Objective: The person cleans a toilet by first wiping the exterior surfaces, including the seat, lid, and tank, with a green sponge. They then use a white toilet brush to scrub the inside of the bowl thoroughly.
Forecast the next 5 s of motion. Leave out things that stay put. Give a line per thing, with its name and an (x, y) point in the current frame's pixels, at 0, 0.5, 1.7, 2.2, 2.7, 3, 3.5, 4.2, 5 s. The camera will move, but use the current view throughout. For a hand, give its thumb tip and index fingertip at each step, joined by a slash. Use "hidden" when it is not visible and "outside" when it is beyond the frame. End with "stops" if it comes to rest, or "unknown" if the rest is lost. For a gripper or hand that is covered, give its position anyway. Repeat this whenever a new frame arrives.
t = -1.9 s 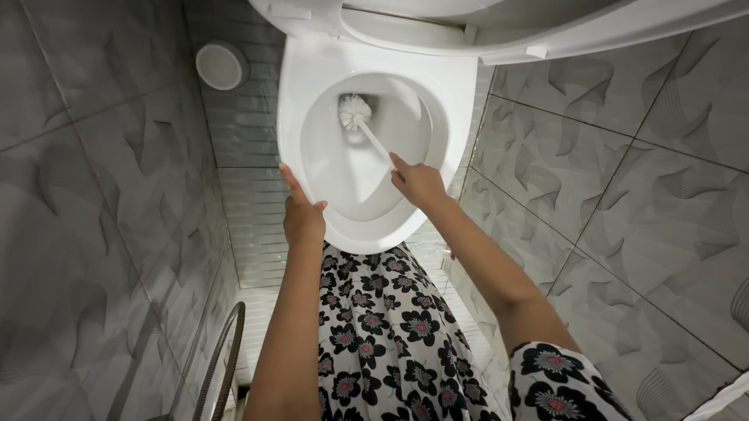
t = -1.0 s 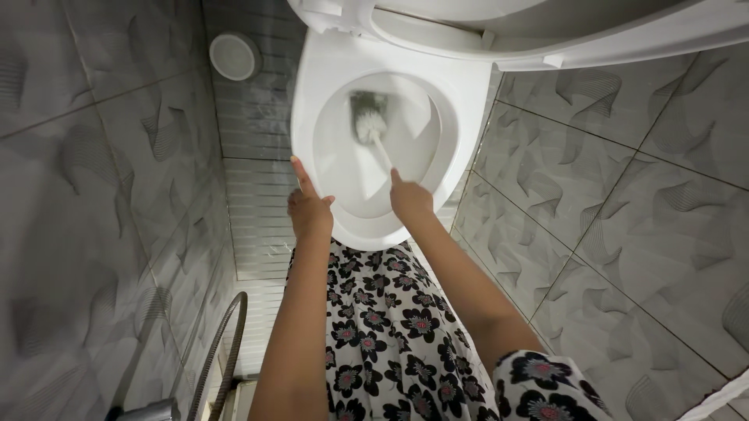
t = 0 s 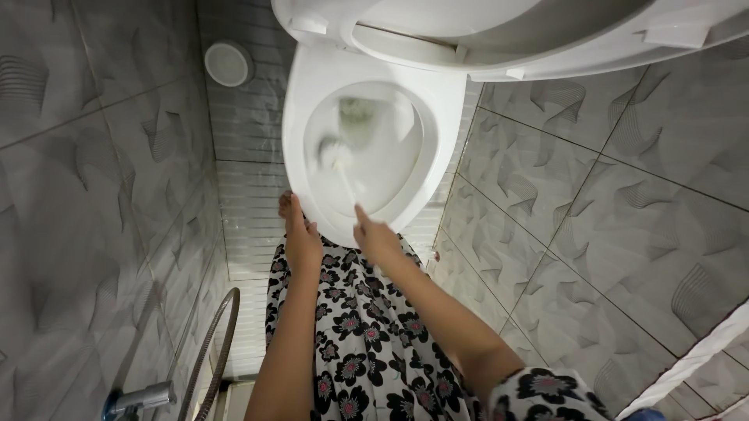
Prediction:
white toilet brush: (349, 189) (342, 166) (418, 153) (385, 207) (365, 192) (363, 221) (392, 229) (340, 214) (333, 209)
left hand: (312, 222)/(291, 195) (322, 227)/(303, 203) (331, 239)/(315, 217) (331, 243)/(317, 219) (328, 253)/(314, 230) (327, 254)/(314, 231) (322, 261)/(309, 237) (320, 266)/(307, 243) (317, 268)/(308, 243)
right hand: (352, 216)/(354, 193) (349, 184)/(356, 167) (426, 159)/(420, 159) (400, 218)/(396, 206) (369, 218)/(369, 204) (383, 242)/(379, 220) (411, 250)/(408, 227) (359, 257)/(359, 236) (338, 248)/(342, 223)

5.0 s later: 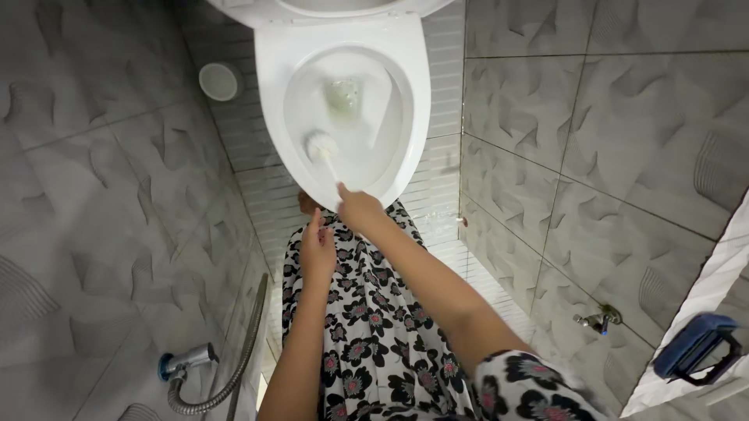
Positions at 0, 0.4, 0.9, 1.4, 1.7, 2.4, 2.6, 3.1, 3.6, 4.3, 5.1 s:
white toilet brush: (332, 172) (376, 212) (456, 245) (463, 254) (453, 242) (450, 234) (450, 231) (442, 221) (435, 230) (423, 224) (455, 239)
left hand: (330, 229)/(317, 209) (343, 235)/(340, 219) (425, 267)/(420, 267) (448, 292)/(443, 287) (439, 291)/(434, 288) (437, 293)/(433, 289) (435, 294)/(430, 289) (429, 288)/(423, 284) (417, 280)/(412, 276) (413, 265)/(407, 262) (436, 263)/(431, 258)
right hand: (346, 207)/(345, 185) (385, 236)/(385, 217) (462, 294)/(464, 279) (465, 269)/(465, 265) (455, 260)/(457, 255) (450, 249)/(442, 253) (449, 246)/(445, 249) (443, 235)/(436, 242) (436, 238)/(434, 244) (427, 246)/(427, 247) (452, 251)/(447, 250)

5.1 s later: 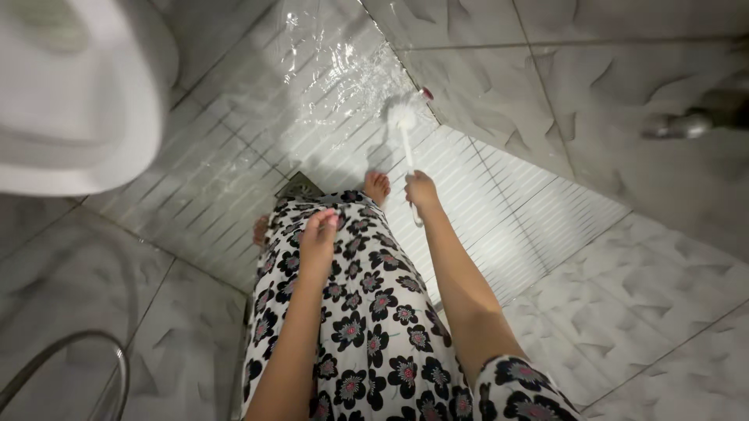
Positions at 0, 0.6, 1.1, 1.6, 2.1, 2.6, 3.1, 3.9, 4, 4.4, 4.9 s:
white toilet brush: (408, 158) (277, 296) (102, 332) outside outside outside (127, 244) (143, 207) (144, 211) (136, 213) (128, 250)
white toilet brush holder cup: hidden outside outside outside outside outside outside outside (40, 94) (64, 117) outside
left hand: (335, 219)/(334, 212) (292, 293)/(273, 276) (120, 340)/(111, 313) outside outside outside (123, 233)/(139, 231) (137, 205)/(156, 199) (137, 205)/(155, 200) (133, 207)/(148, 203) (125, 248)/(145, 240)
right hand: (406, 178)/(404, 176) (302, 340)/(293, 308) (12, 267)/(2, 246) unknown

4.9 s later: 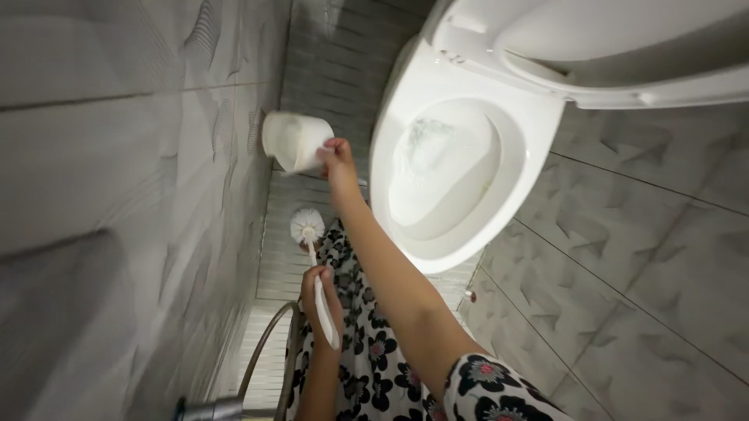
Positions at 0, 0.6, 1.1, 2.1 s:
white toilet brush: (315, 267) (307, 353) outside outside
white toilet brush holder cup: (297, 141) (369, 296) (425, 384) outside
left hand: (326, 270)/(330, 270) (317, 361)/(320, 358) outside outside
right hand: (322, 153)/(328, 149) (379, 335)/(374, 323) (443, 420)/(436, 410) outside

